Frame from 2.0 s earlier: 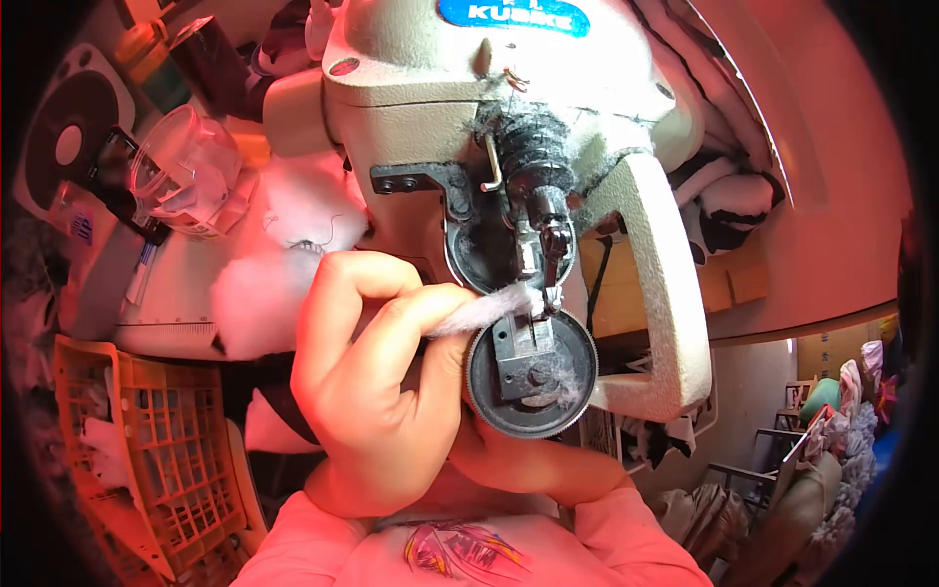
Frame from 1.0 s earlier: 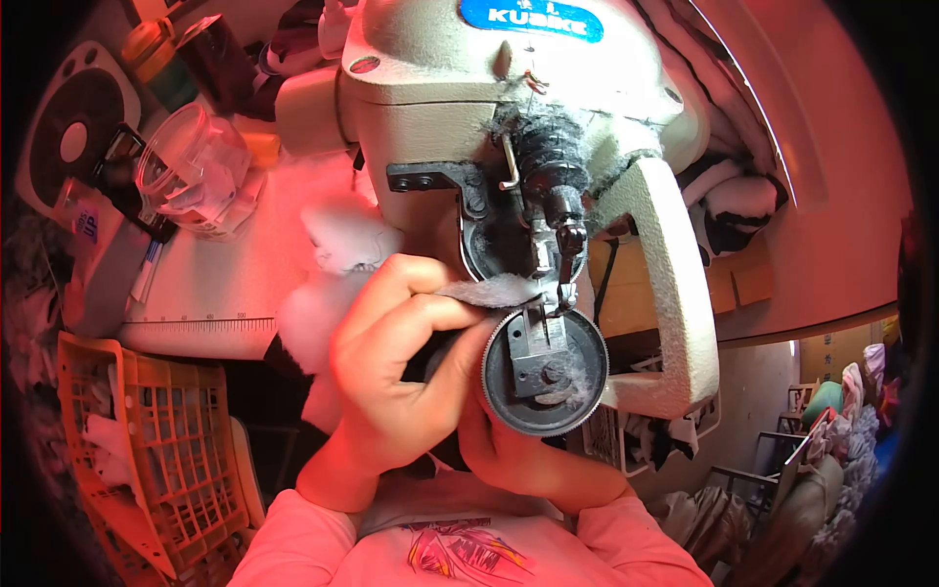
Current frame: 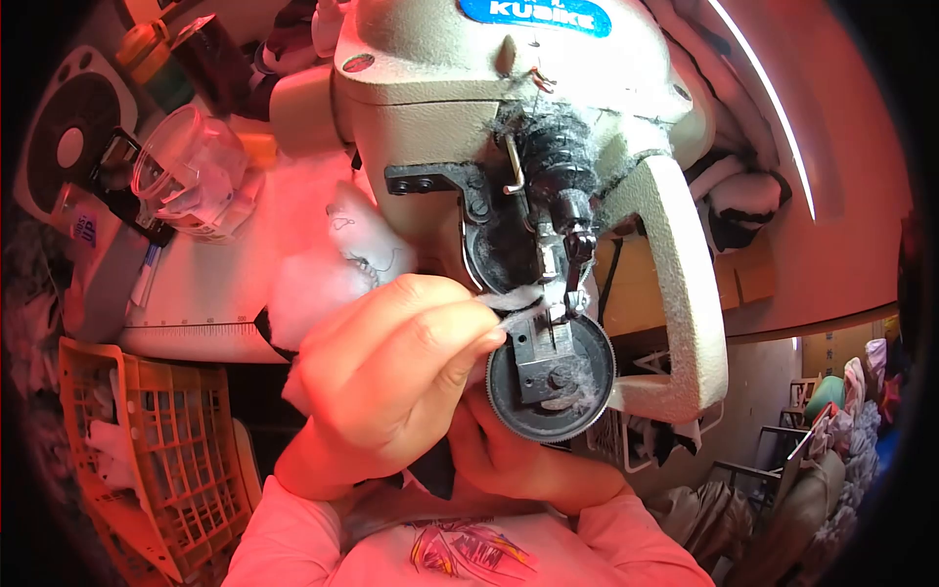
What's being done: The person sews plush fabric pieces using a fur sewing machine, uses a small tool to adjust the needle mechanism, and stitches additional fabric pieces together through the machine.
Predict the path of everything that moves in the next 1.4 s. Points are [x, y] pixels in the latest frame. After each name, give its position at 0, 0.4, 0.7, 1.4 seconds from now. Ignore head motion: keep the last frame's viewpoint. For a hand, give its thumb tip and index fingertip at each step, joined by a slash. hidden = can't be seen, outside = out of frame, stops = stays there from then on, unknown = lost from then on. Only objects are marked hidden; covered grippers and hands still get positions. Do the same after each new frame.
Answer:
white and black plush fabric piece: [352, 286] [349, 290] [357, 301] [373, 274]
left hand: [487, 327]/[482, 316] [442, 369]/[416, 351] [430, 374]/[405, 364] [479, 345]/[447, 336]
right hand: [445, 408]/[432, 377] [418, 418]/[415, 365] [405, 431]/[423, 364] [431, 431]/[455, 361]

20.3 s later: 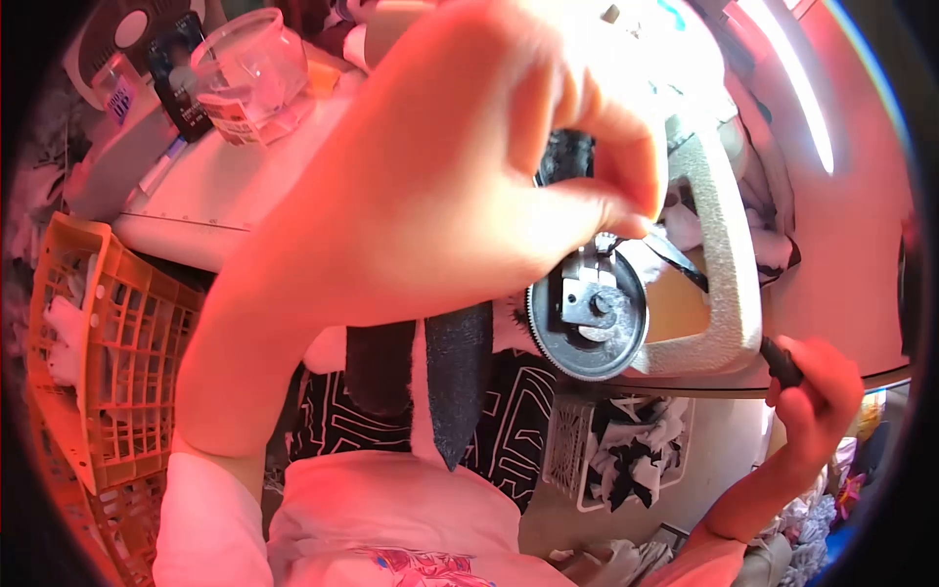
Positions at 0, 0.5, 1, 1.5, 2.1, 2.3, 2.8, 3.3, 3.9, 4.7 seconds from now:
white and black plush fabric piece: [448, 360] [448, 360] [448, 360] [448, 360] [423, 249] [426, 246] [388, 271] [372, 276] [342, 328] [303, 317]
long metal tweezers with dark grip: [710, 289] [719, 333] [721, 334] [743, 326] hidden hidden hidden hidden hidden hidden
right hand: [778, 400]/[788, 344] [763, 399]/[788, 336] [792, 389]/[778, 344] [767, 371]/[762, 339] [700, 282]/[716, 240] [807, 338]/[829, 302] [460, 385]/[444, 314] [385, 391]/[383, 325] [336, 317]/[329, 258] [230, 231]/[272, 218]

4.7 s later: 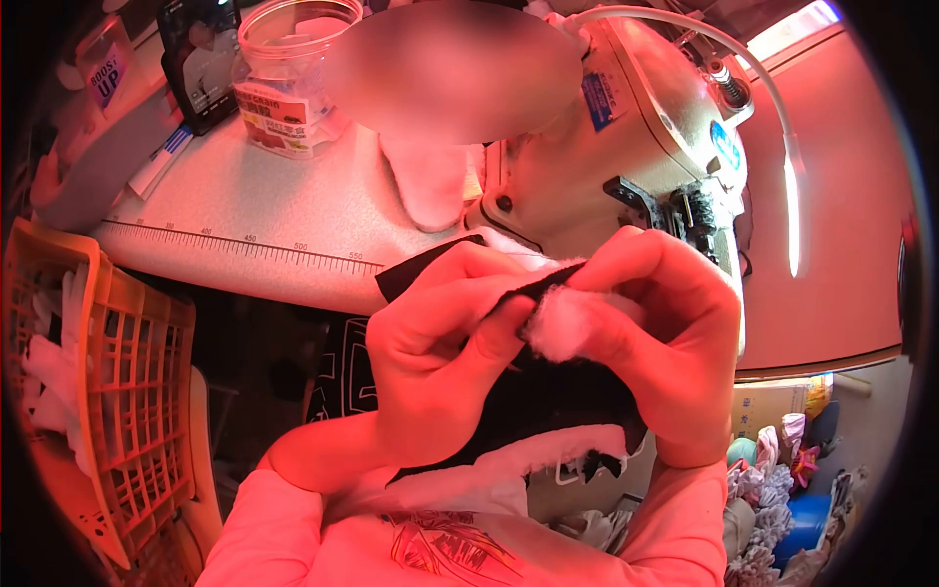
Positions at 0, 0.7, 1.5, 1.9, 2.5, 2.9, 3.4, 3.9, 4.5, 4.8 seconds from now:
white and black plush fabric piece: [528, 360] [543, 369] [551, 349] [561, 321] [612, 332] [615, 329] [622, 322] [619, 295] [619, 306] [648, 295]
left hand: [527, 313]/[546, 282] [536, 343]/[530, 316] [487, 363]/[465, 283] [585, 379]/[572, 210] [586, 321]/[607, 293] [604, 328]/[618, 298] [606, 316]/[626, 292] [605, 308]/[626, 288] [637, 296]/[659, 282] [642, 295]/[651, 282]
right hand: [556, 314]/[575, 300] [557, 342]/[576, 312] [582, 334]/[605, 305] [577, 327]/[593, 300] [656, 316]/[661, 304] [659, 307]/[676, 303] [664, 301]/[678, 300] [582, 380]/[581, 351] [515, 358]/[545, 334] [526, 321]/[542, 292]

